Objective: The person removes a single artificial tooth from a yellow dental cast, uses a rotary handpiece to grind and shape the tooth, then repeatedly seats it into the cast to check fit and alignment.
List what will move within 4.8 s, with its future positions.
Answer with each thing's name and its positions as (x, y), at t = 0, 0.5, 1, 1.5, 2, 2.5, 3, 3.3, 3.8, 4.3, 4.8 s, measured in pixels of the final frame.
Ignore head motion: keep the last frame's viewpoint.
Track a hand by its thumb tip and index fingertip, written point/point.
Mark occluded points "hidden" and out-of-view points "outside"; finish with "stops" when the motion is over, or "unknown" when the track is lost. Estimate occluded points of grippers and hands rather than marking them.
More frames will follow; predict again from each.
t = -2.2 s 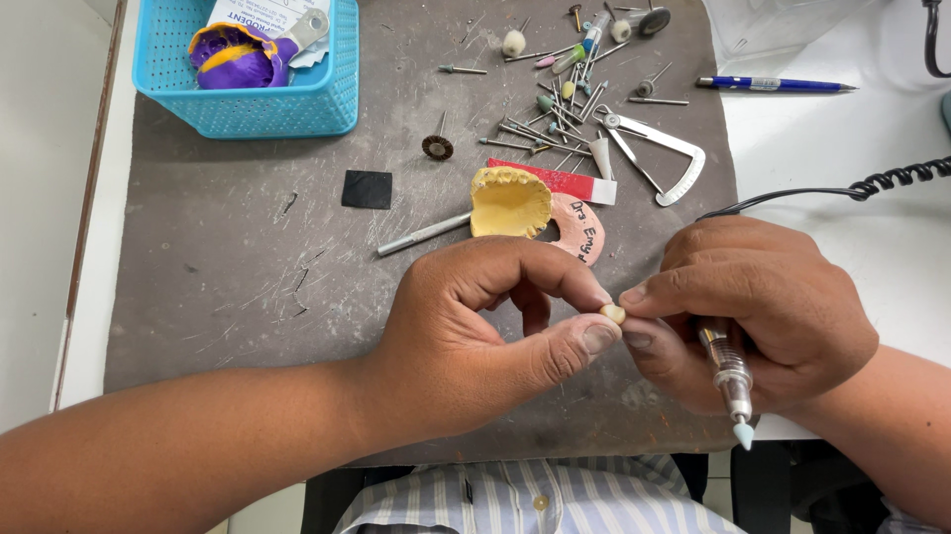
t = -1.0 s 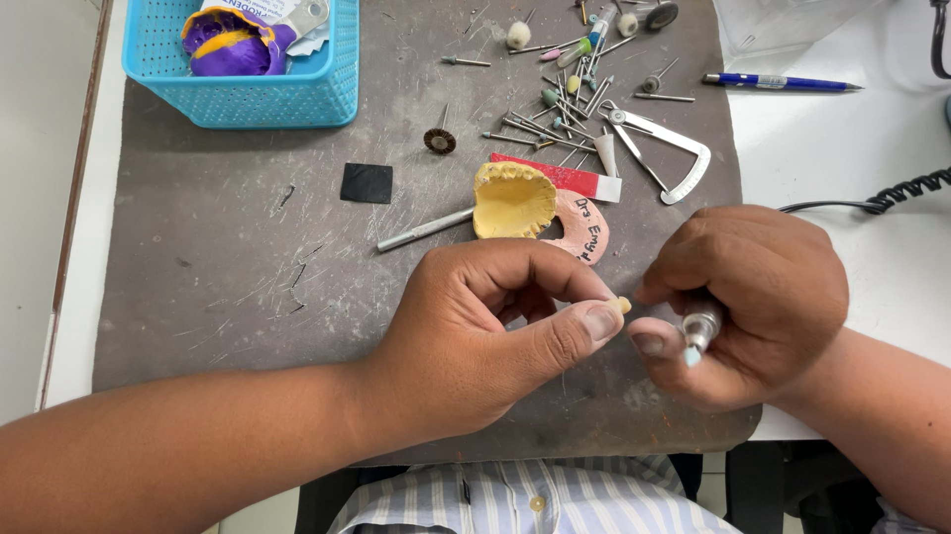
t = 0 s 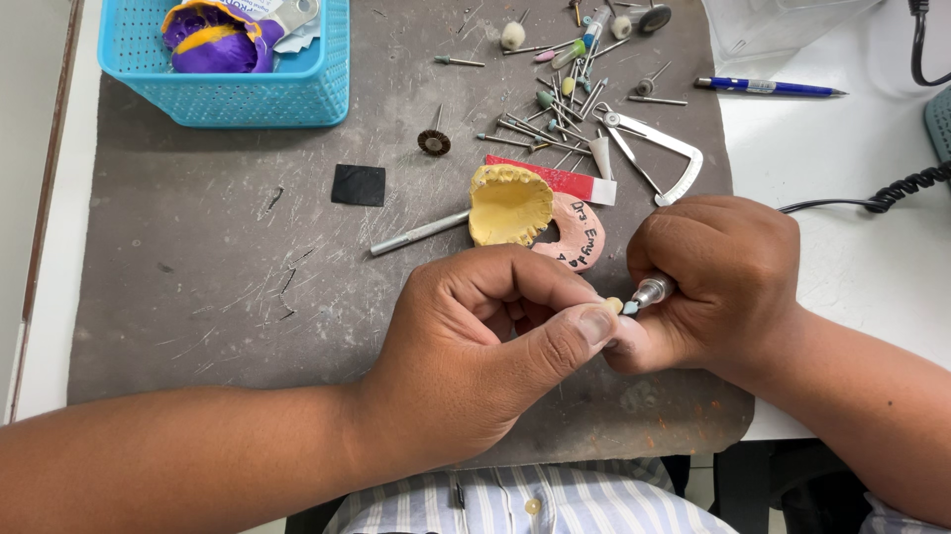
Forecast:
right hand: (585, 328)/(667, 285) (577, 330)/(662, 285) (579, 330)/(663, 287) (578, 337)/(666, 286) (576, 334)/(666, 288) (577, 339)/(663, 288) (579, 344)/(664, 287) stops

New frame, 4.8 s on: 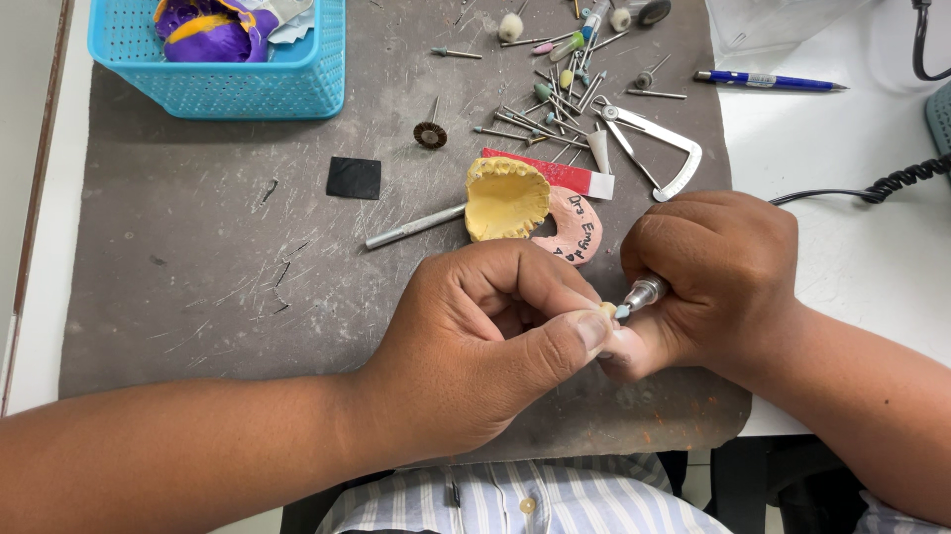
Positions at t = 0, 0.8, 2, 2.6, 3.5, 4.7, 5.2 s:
small ivory artificial tooth: (608, 310) (609, 324) (614, 339) (608, 325) (612, 315) (634, 349) (632, 351)
metal rotary handpiece with blue bit: (648, 291) (651, 295) (650, 305) (664, 294) (728, 347) (663, 314) (662, 315)
left hand: (591, 330)/(583, 330) (591, 336)/(587, 335) (596, 352)/(585, 353) (596, 343)/(586, 342) (594, 331)/(595, 325) (617, 360)/(615, 360) (616, 362)/(612, 364)
right hand: (570, 343)/(661, 284) (574, 352)/(667, 291) (572, 377)/(670, 298) (587, 344)/(666, 287) (624, 336)/(640, 289) (608, 364)/(675, 306) (608, 366)/(675, 308)

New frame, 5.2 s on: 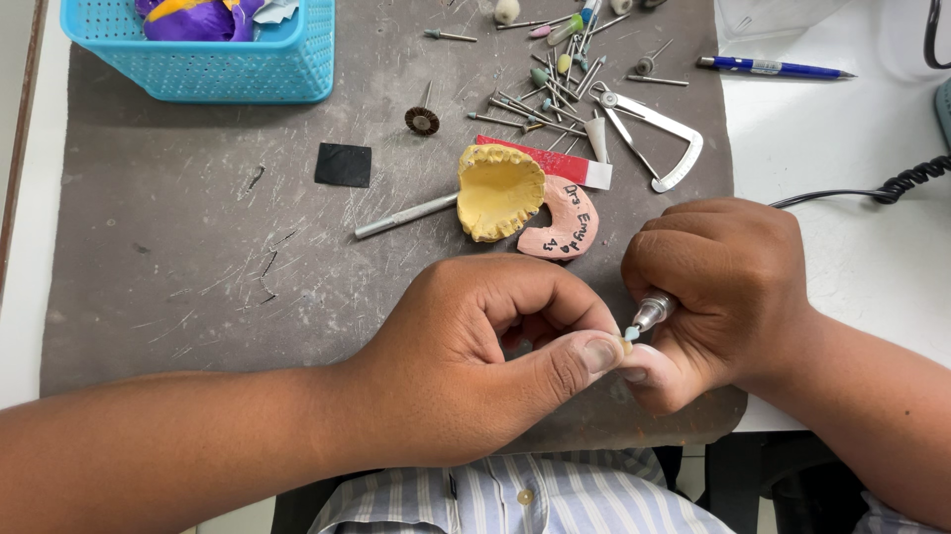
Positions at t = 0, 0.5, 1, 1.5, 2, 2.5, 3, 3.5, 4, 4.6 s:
small ivory artificial tooth: (624, 346) (627, 346) (625, 334) (626, 322) (594, 289) (607, 295) (613, 310) (611, 313) (613, 307) (617, 315)
metal rotary handpiece with blue bit: (655, 309) (657, 310) (668, 302) (675, 294) (713, 339) (680, 293) (651, 285) (649, 284) (650, 283) (657, 278)
left hand: (607, 356)/(603, 358) (607, 353)/(603, 362) (602, 347)/(599, 348) (604, 349)/(607, 347) (583, 307)/(588, 311) (586, 318)/(591, 321) (585, 332)/(588, 341) (588, 334)/(588, 339) (590, 329)/(593, 335) (593, 338)/(594, 346)
right hand: (599, 360)/(669, 301) (598, 359)/(670, 303) (602, 341)/(677, 292) (607, 336)/(683, 289) (618, 295)/(619, 269) (605, 342)/(677, 289) (583, 347)/(663, 276) (579, 348)/(660, 278) (581, 342)/(661, 278) (589, 349)/(667, 275)

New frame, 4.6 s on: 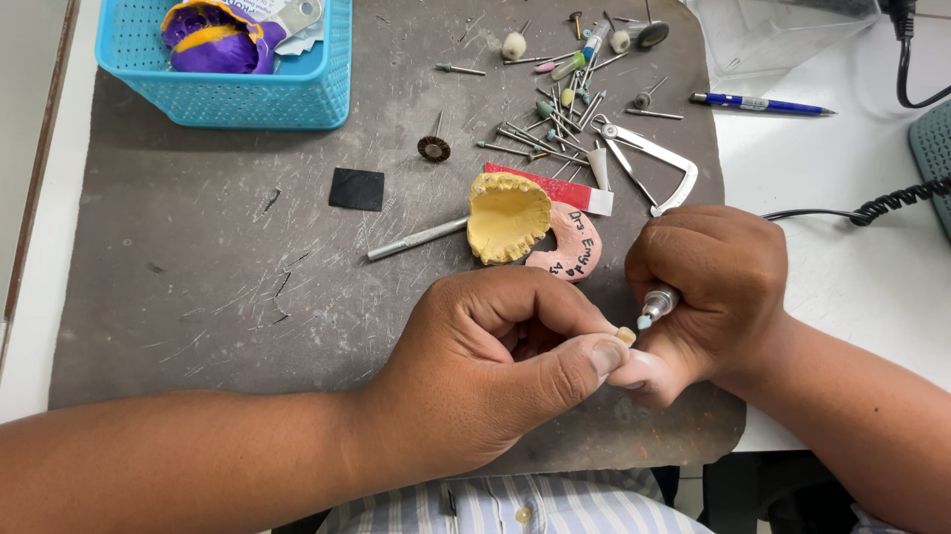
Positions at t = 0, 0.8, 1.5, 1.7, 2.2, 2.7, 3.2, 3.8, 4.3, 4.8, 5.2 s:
small ivory artificial tooth: (626, 337) (618, 342) (620, 333) (620, 336) (623, 339) (623, 341) (618, 340) (602, 341) hidden hidden hidden
metal rotary handpiece with blue bit: (661, 301) (655, 317) (652, 313) (652, 309) (653, 311) (654, 315) (667, 313) (641, 318) stops
left hand: (603, 359)/(603, 367) (593, 371)/(588, 355) (598, 365)/(592, 355) (596, 362)/(595, 355) (597, 369)/(597, 357) (599, 370)/(597, 357) (594, 371)/(589, 341) (580, 364)/(582, 327) (569, 361)/(574, 328) (571, 366)/(574, 334) (572, 370)/(575, 337)
right hand: (596, 370)/(669, 298) (588, 367)/(664, 312) (590, 364)/(662, 310) (588, 366)/(661, 307) (590, 369)/(662, 310) (592, 368)/(663, 311) (601, 365)/(684, 314) (574, 364)/(683, 317) (567, 355)/(695, 323) stops

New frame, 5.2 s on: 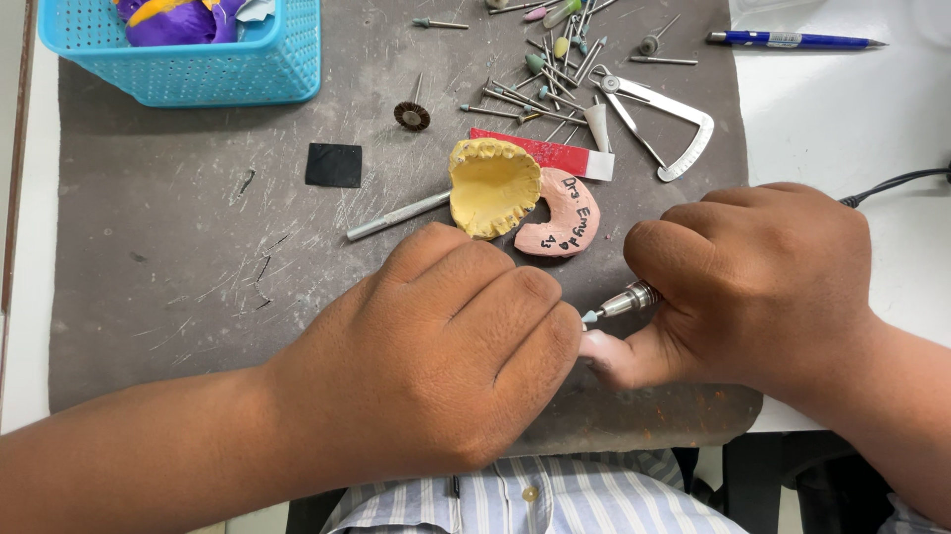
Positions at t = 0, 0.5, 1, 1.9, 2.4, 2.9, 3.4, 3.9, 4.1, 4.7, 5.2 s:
small ivory artificial tooth: hidden (584, 323) (568, 310) (571, 303) (586, 334) stops
metal rotary handpiece with blue bit: (636, 297) (664, 295) (632, 297) (645, 285) (637, 302) stops
left hand: (557, 353)/(559, 318) (563, 357)/(567, 333) (541, 358)/(548, 330) (562, 350)/(553, 329) (554, 375)/(565, 361) (552, 380)/(559, 371) (566, 376)/(551, 368) (558, 376)/(560, 368) (558, 379)/(559, 372) (567, 388)/(551, 379) (555, 376)/(555, 376)
right hand: (564, 335)/(702, 298) (584, 338)/(683, 285) (545, 334)/(675, 306) (561, 329)/(675, 287) (566, 357)/(661, 306) (559, 352)/(665, 307) (560, 345)/(677, 304) (566, 349)/(675, 304) stops

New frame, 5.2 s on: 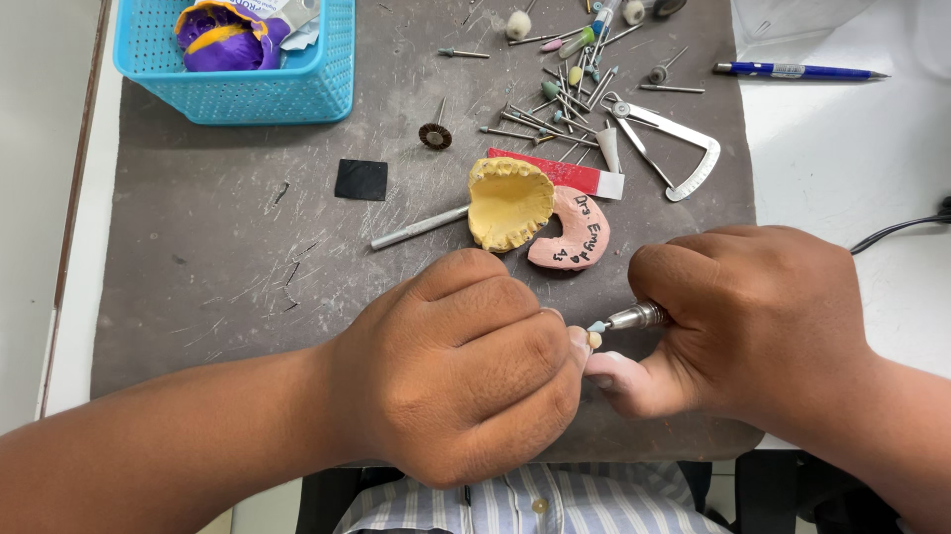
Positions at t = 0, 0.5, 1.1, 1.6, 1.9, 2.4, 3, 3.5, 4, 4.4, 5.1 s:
small ivory artificial tooth: (594, 340) (590, 337) (583, 282) (598, 309) (602, 303) (582, 342) (578, 339) (574, 332) (572, 333) (572, 331) (566, 326)
metal rotary handpiece with blue bit: (646, 314) (640, 313) (709, 359) (715, 379) (712, 370) (651, 323) (635, 319) (631, 320) (631, 322) (630, 321) (622, 315)
left hand: (564, 378)/(563, 376) (570, 381)/(564, 364) (553, 302)/(567, 281) (577, 327)/(590, 309) (582, 332)/(579, 310) (600, 386)/(571, 365) (542, 397)/(560, 361) (541, 388)/(545, 370) (543, 384)/(545, 370) (535, 386)/(539, 368) (532, 397)/(540, 370)
right hand: (574, 363)/(680, 316) (563, 358)/(678, 317) (602, 329)/(643, 263) (611, 311)/(614, 273) (616, 328)/(639, 291) (565, 365)/(673, 319) (570, 356)/(664, 320) (574, 356)/(656, 320) (564, 358)/(664, 325) (561, 355)/(660, 323) (563, 349)/(651, 320)

